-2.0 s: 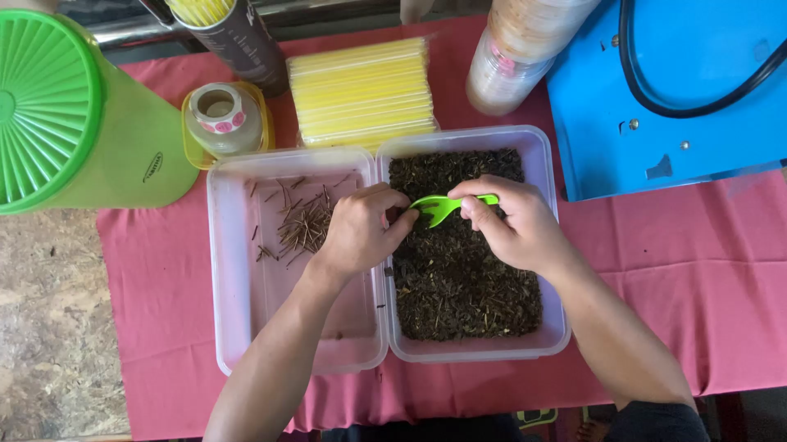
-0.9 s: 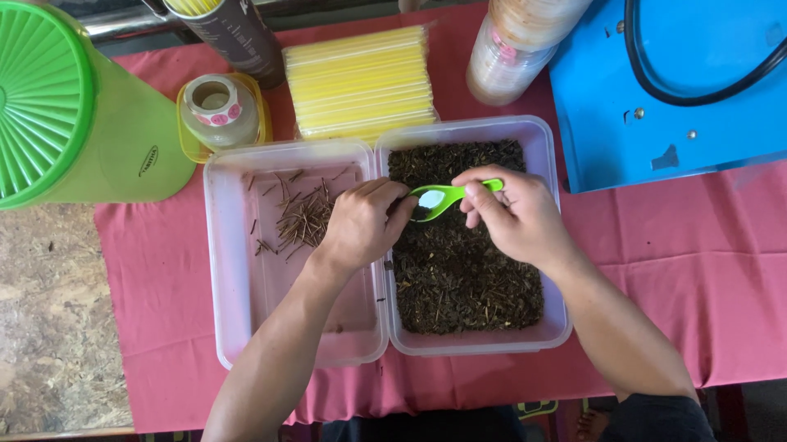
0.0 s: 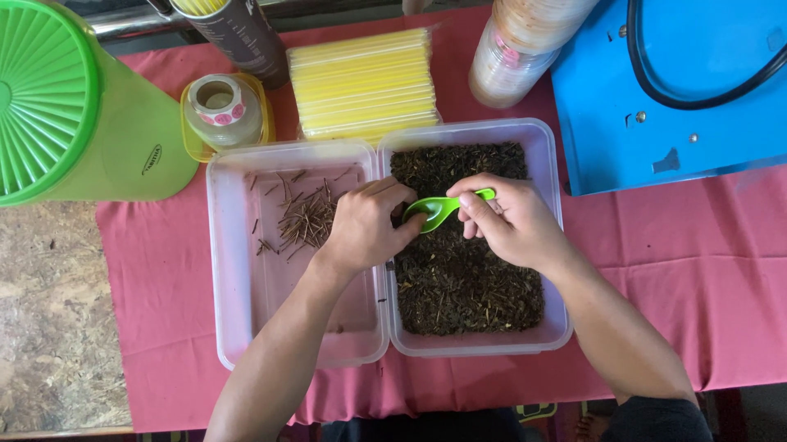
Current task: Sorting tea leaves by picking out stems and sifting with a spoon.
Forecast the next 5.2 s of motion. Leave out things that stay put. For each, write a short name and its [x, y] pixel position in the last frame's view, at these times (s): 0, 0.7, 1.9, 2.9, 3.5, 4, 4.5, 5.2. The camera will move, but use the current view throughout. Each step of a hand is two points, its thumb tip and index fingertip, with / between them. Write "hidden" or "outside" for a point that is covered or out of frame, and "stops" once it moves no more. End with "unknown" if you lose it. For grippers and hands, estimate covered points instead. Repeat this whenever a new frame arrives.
green plastic spoon: [449, 205] [456, 196] [432, 210] [471, 188] [465, 192] [463, 192] [460, 197] [458, 198]
left hand: [424, 216]/[413, 204] [414, 197]/[412, 198] [391, 181]/[402, 182] [407, 194]/[405, 186] [361, 217]/[363, 210] [391, 201]/[398, 199] [413, 211]/[403, 219] [406, 211]/[405, 217]
right hand: [465, 196]/[451, 196] [473, 191]/[460, 188] [444, 225]/[432, 219] [491, 171]/[481, 175] [487, 175]/[479, 178] [487, 176]/[477, 180] [478, 183]/[469, 185] [477, 185]/[466, 191]

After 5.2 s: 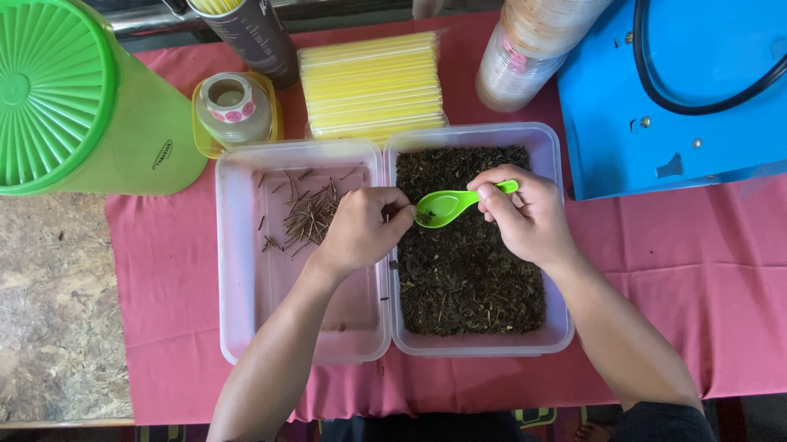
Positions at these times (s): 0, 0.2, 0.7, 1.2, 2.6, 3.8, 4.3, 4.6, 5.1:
green plastic spoon: [464, 199] [465, 197] [470, 189] [472, 189] [499, 223] [482, 190] [497, 158] [486, 185] [488, 191]
left hand: [411, 211]/[410, 217] [408, 207]/[411, 213] [404, 203]/[406, 212] [323, 197]/[329, 205] [411, 181]/[418, 188] [415, 184]/[421, 194] stops
right hand: [483, 187]/[471, 192] [486, 186]/[475, 188] [491, 176]/[483, 180] [495, 177]/[486, 184] [516, 189]/[514, 213] [499, 187]/[490, 200] [500, 175]/[493, 170] [486, 187]/[489, 194] [497, 179]/[489, 193]

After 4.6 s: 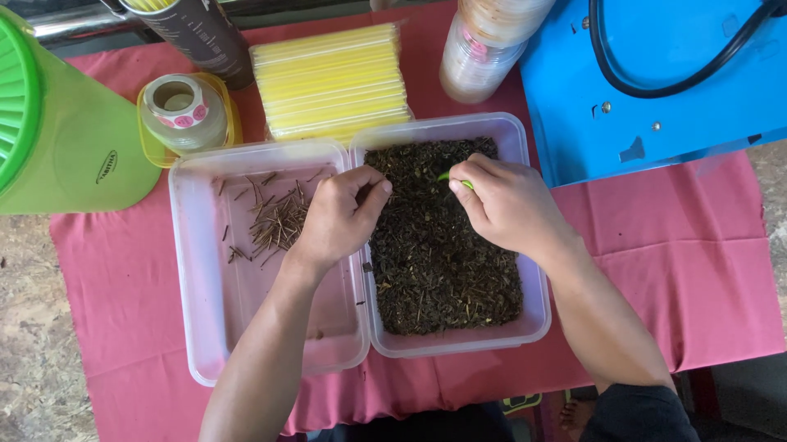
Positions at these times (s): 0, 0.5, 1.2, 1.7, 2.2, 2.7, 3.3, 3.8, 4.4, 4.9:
green plastic spoon: [455, 179] [457, 186] [454, 191] [465, 206] [451, 230] [444, 231] [447, 220] [452, 198] [447, 216] [425, 248]
left hand: [384, 186]/[387, 196] [384, 186]/[387, 196] [384, 185]/[389, 192] [386, 189]/[389, 192] [403, 239]/[392, 215] [408, 236]/[393, 216] [411, 244]/[392, 221] [415, 224]/[396, 224] [371, 198]/[370, 202] [328, 210]/[315, 220]
right hand: [455, 181]/[458, 188] [465, 173]/[458, 187] [469, 169]/[460, 183] [479, 178]/[478, 200] [452, 195]/[458, 220] [443, 198]/[455, 225] [454, 189]/[455, 212] [475, 170]/[462, 180] [463, 194]/[452, 210] [429, 233]/[437, 249]

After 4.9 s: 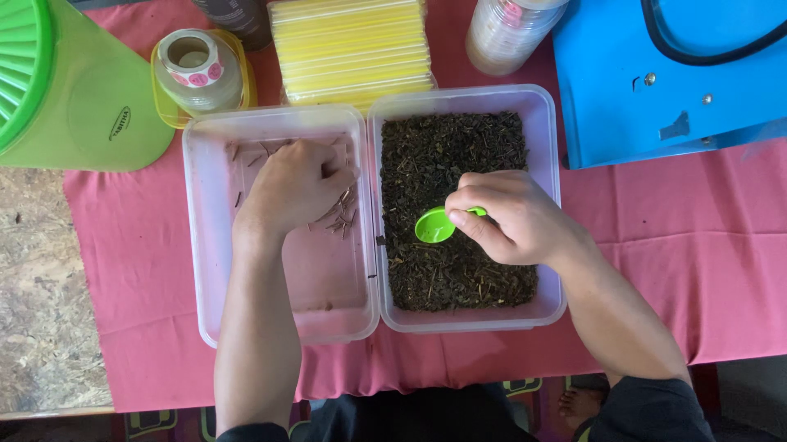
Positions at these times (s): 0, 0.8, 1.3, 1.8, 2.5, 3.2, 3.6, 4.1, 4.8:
green plastic spoon: [445, 221] [448, 218] [455, 207] [469, 199] [478, 186] [449, 183] [440, 184] [442, 184] [440, 178]
left hand: [344, 179]/[330, 189] [412, 265]/[399, 244] [423, 234]/[409, 228] [427, 252]/[438, 244] [435, 221]/[441, 223] [340, 191]/[332, 185] [333, 198]/[336, 192] [406, 202]/[398, 207] [399, 201]/[394, 205]
right hand: [450, 205]/[457, 223] [452, 183]/[456, 204] [460, 172]/[463, 191] [476, 163]/[477, 182] [491, 151]/[486, 170] [467, 146]/[459, 161] [457, 147]/[453, 162] stops

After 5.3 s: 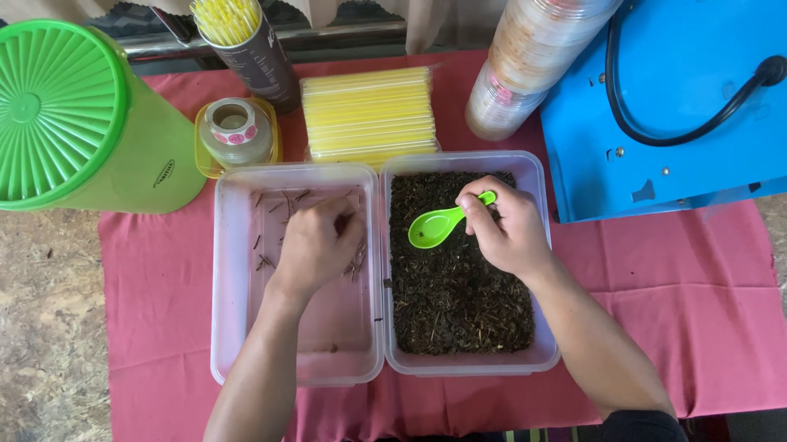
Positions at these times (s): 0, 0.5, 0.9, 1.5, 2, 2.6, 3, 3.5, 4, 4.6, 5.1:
green plastic spoon: [450, 219] [472, 211] [453, 190] [473, 186] [463, 182] [460, 205] [456, 207] [455, 206] [464, 214] [446, 183] [448, 195]
left hand: [359, 221]/[353, 226] [351, 216]/[339, 210] [393, 227]/[382, 205] [391, 225]/[374, 225] [391, 225]/[373, 225] [391, 225]/[377, 226] [411, 229]/[414, 223] [410, 229]/[413, 224] [408, 222]/[409, 225] [403, 214]/[399, 230] [401, 211]/[402, 211]
right hand: [465, 195]/[459, 209] [490, 181]/[484, 197] [462, 192]/[454, 191] [480, 191]/[472, 178] [467, 202]/[457, 186] [467, 193]/[457, 202] [468, 184]/[456, 194] [468, 186]/[457, 194] [473, 190]/[464, 202] [456, 189]/[448, 183] [459, 187]/[450, 187]

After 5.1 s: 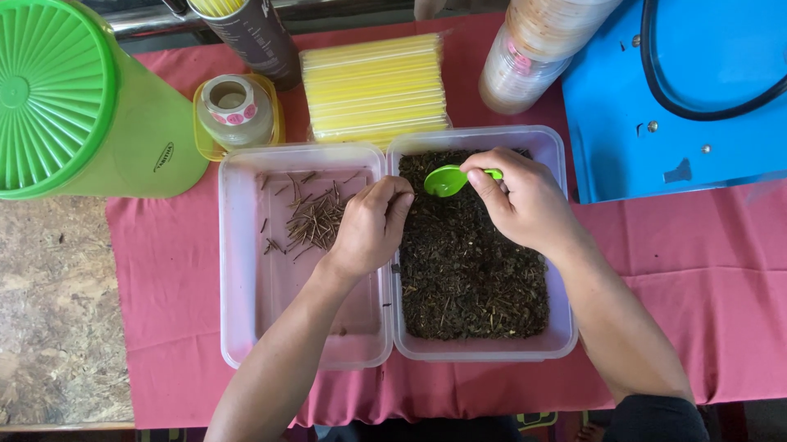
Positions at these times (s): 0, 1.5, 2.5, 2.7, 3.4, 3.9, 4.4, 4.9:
green plastic spoon: [460, 178] [483, 198] [461, 193] [461, 194] [465, 189] stops
left hand: [409, 194]/[411, 194] [413, 198]/[413, 196] [419, 201]/[418, 198] [419, 202]/[418, 199] [420, 205]/[418, 200] [425, 205]/[425, 203] [435, 217]/[431, 208] [430, 215]/[427, 211]
right hand: [471, 169]/[462, 169] [494, 177]/[486, 191] [471, 183]/[463, 191] [469, 182]/[462, 192] [482, 166]/[471, 180] stops

